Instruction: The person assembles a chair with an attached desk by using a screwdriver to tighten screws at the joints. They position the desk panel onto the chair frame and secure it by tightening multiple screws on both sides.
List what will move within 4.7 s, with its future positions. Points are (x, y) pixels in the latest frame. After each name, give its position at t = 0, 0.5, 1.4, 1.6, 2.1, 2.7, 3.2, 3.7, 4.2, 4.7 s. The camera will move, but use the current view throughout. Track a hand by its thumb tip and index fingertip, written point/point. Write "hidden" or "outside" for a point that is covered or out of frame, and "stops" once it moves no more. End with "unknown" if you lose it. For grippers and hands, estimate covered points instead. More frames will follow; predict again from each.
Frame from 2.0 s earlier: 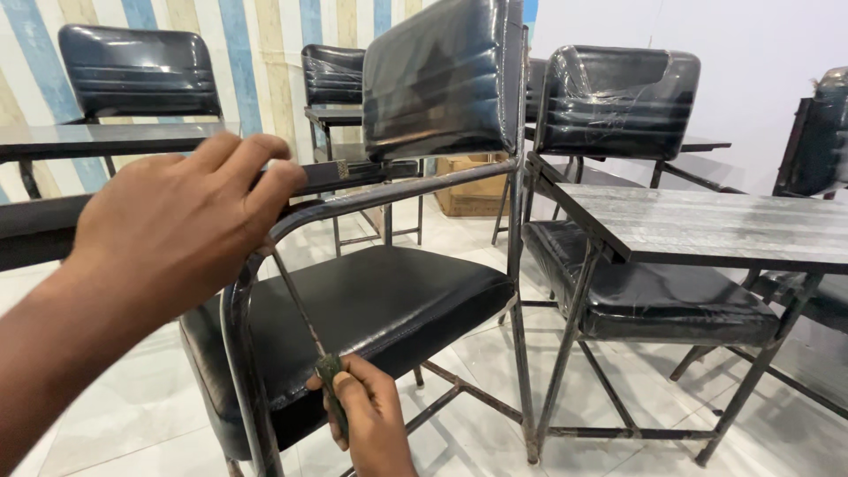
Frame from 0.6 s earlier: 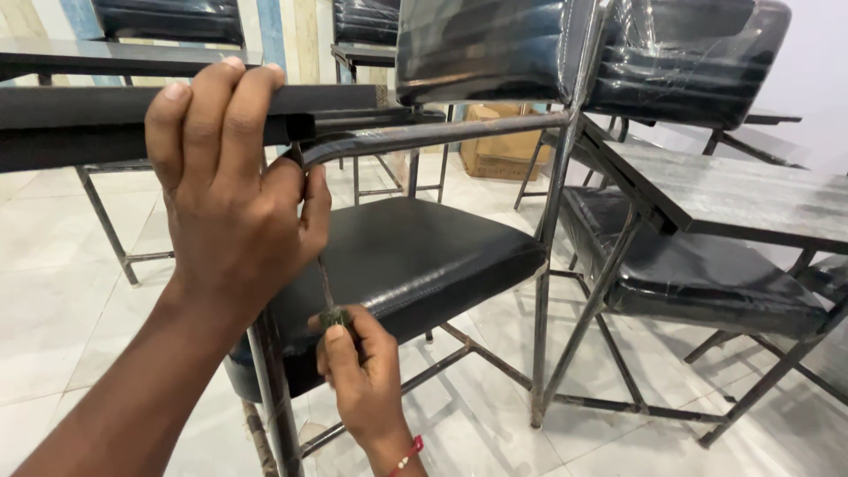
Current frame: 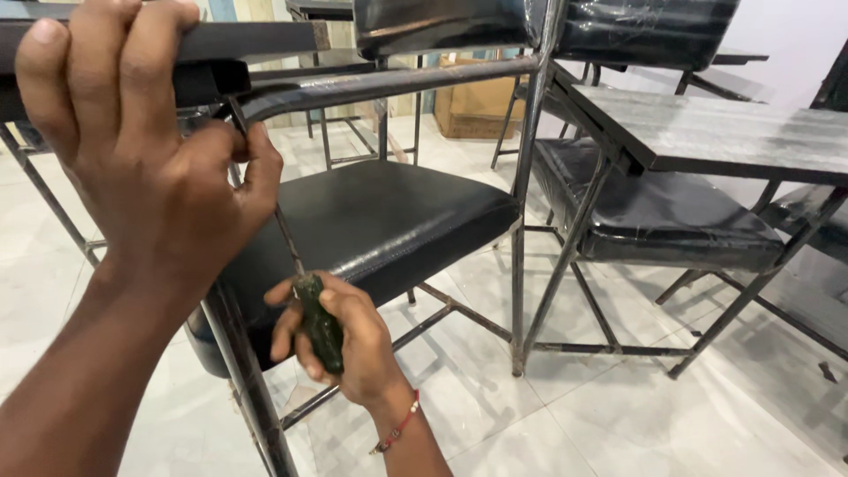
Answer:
green-handled screwdriver: (299, 269) (301, 257) (283, 246) (272, 249) (264, 258) (241, 239) (225, 228) (229, 234) (245, 229) (250, 236)
grey desk panel with black frame: (93, 56) (100, 42) (46, 45) (31, 43) outside outside outside outside outside outside
left hand: (207, 149)/(200, 138) (194, 147)/(194, 133) (155, 124)/(174, 112) (140, 112)/(172, 104) (84, 8)/(122, 18) (126, 15)/outside (100, 29)/(97, 31) (152, 77)/(118, 67) (134, 94)/(116, 79) (152, 78)/(123, 92)
right hand: (330, 286)/(278, 295) (302, 294)/(314, 254) (284, 290)/(285, 265) (277, 294)/(268, 275) (295, 291)/(251, 310) (264, 274)/(222, 287) (235, 265)/(201, 270) (225, 271)/(236, 250) (306, 250)/(235, 254) (257, 278)/(267, 232)

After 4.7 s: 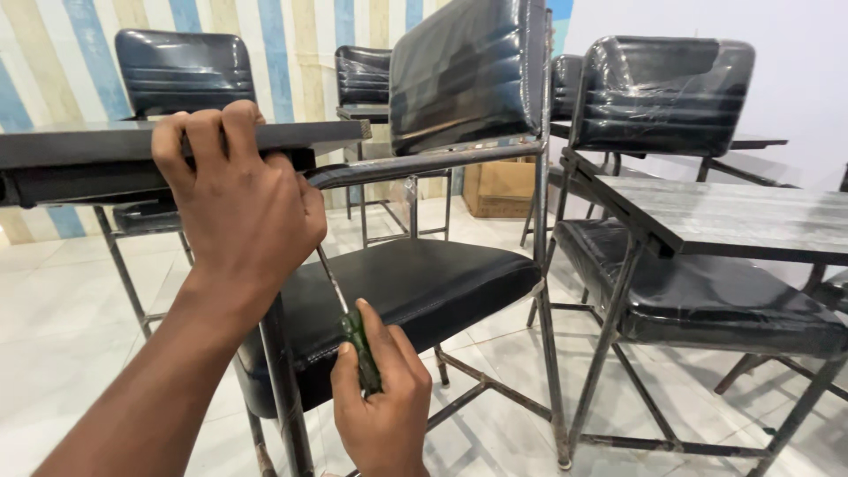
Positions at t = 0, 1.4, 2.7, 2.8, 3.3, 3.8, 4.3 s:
green-handled screwdriver: (344, 307) (344, 316) (354, 319) (352, 322) (370, 311) (359, 317) (352, 324)
grey desk panel with black frame: (139, 146) (188, 144) (191, 144) (199, 145) (208, 142) (210, 135) (190, 142)
left hand: (284, 179)/(261, 190) (267, 193)/(258, 203) (269, 199)/(256, 204) (259, 196)/(253, 198) (259, 196)/(248, 198) (262, 197)/(254, 195) (266, 193)/(255, 197)
right hand: (350, 346)/(358, 304) (359, 345)/(325, 340) (380, 336)/(332, 358) (379, 340)/(331, 361) (369, 337)/(367, 308) (377, 336)/(345, 316) (379, 347)/(341, 344)

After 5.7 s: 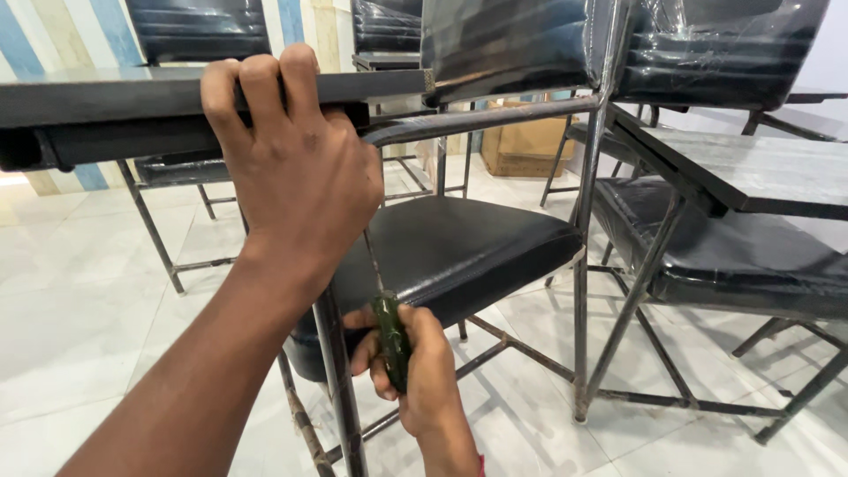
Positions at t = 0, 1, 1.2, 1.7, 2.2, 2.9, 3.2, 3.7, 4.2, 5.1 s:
green-handled screwdriver: (382, 290) (381, 290) (379, 291) (397, 287) (394, 284) (386, 287) (391, 291) (401, 287) (469, 246) (372, 107)
grey desk panel with black frame: (186, 103) (197, 105) (199, 105) (254, 91) (269, 88) (260, 97) (254, 96) (270, 99) (210, 118) (287, 93)
left hand: (325, 147)/(309, 152) (322, 149)/(311, 164) (320, 154)/(311, 159) (300, 150)/(293, 151) (310, 152)/(305, 148) (316, 152)/(315, 146) (320, 153)/(322, 144) (319, 155)/(324, 144) (298, 151)/(311, 108) (328, 150)/(301, 123)
right hand: (418, 307)/(363, 315) (400, 321)/(364, 332) (374, 326)/(373, 334) (413, 323)/(399, 321) (397, 326)/(389, 324) (379, 327)/(388, 323) (386, 325)/(397, 321) (394, 306)/(398, 316) (436, 250)/(445, 248) (367, 123)/(389, 91)

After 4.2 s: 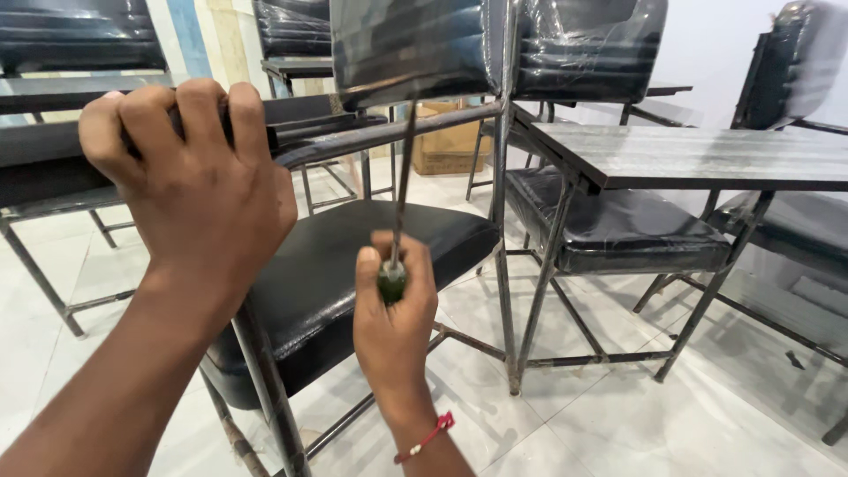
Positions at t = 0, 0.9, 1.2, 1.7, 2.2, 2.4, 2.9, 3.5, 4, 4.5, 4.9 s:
green-handled screwdriver: (396, 245) (286, 122) (302, 123) (336, 75) (361, 113) (414, 168) (463, 284) (506, 374) (525, 395) (519, 411) (529, 172)
grey desk panel with black frame: (113, 143) (196, 112) (214, 98) (96, 59) (21, 39) (19, 62) (14, 158) outside outside outside outside
left hand: (214, 169)/(223, 126) (248, 164)/(217, 138) (265, 175)/(233, 147) (276, 198)/(261, 116) (245, 242)/(242, 118) (250, 269)/(251, 138) (362, 431)/(314, 220) outside/(327, 250) outside/(347, 306) outside/(339, 318) (254, 299)/(313, 96)
right hand: (364, 252)/(374, 249) (283, 138)/(302, 105) (303, 135)/(322, 100) (317, 89)/(343, 92) (313, 125)/(345, 115) (342, 142)/(374, 174) (427, 280)/(403, 294) (426, 373)/(447, 400) (467, 418)/(486, 442) (455, 437)/(477, 469) (438, 158)/(464, 210)

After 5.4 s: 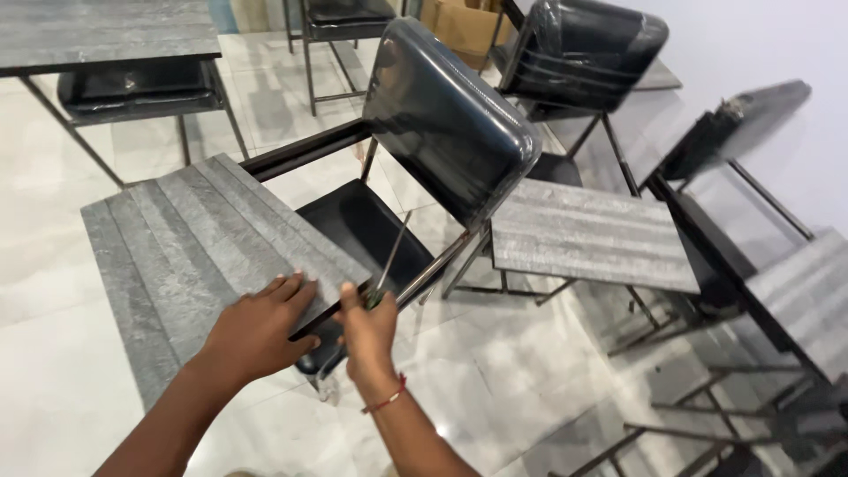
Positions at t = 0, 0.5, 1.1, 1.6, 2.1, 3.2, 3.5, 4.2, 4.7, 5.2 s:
green-handled screwdriver: (380, 285) (277, 217) (129, 27) outside outside outside outside outside (50, 4) (84, 35)
grey desk panel with black frame: (205, 265) (121, 221) (31, 119) (16, 40) outside outside outside outside outside outside
left hand: (305, 351)/(309, 283) (129, 313)/(144, 263) outside outside outside outside outside outside outside outside
right hand: (343, 286)/(354, 293) (246, 204)/(279, 212) (102, 39)/(148, 30) outside outside outside outside (41, 8)/outside (51, 31)/(60, 2) (77, 52)/(98, 43)

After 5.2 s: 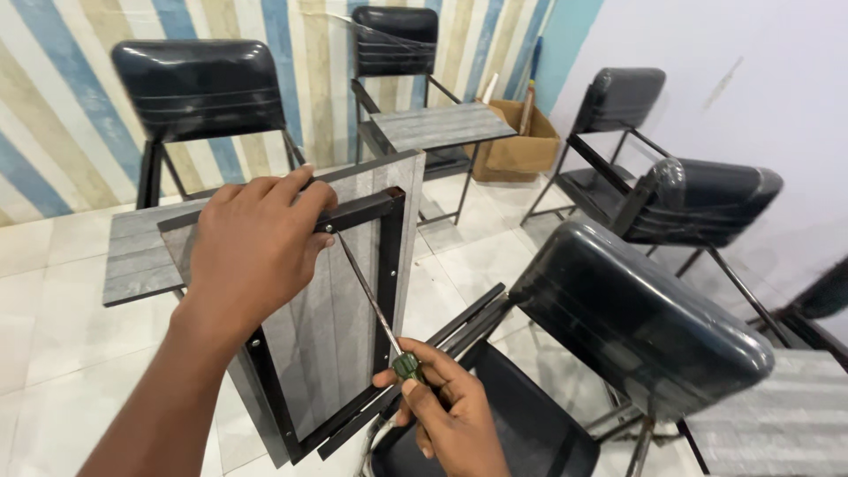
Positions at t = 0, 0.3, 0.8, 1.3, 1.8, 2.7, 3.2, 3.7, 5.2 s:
green-handled screwdriver: (396, 347) (394, 346) (402, 345) (410, 333) (408, 343) (403, 343) (434, 309) (425, 315) (404, 298)
grey desk panel with black frame: (318, 311) (317, 311) (320, 307) (320, 306) (322, 305) (326, 307) (330, 304) (334, 301) (324, 295)
left hand: (328, 240)/(323, 206) (334, 237)/(329, 209) (331, 241)/(327, 210) (334, 248)/(341, 220) (340, 243)/(337, 220) (338, 243)/(338, 226) (340, 240)/(347, 228) (334, 236)/(341, 225) (325, 231)/(334, 219)
right hand: (407, 381)/(400, 346) (399, 382)/(397, 341) (409, 383)/(404, 337) (433, 370)/(415, 332) (425, 376)/(410, 337) (415, 380)/(405, 339) (467, 329)/(428, 317) (447, 346)/(424, 315) (431, 353)/(423, 297)

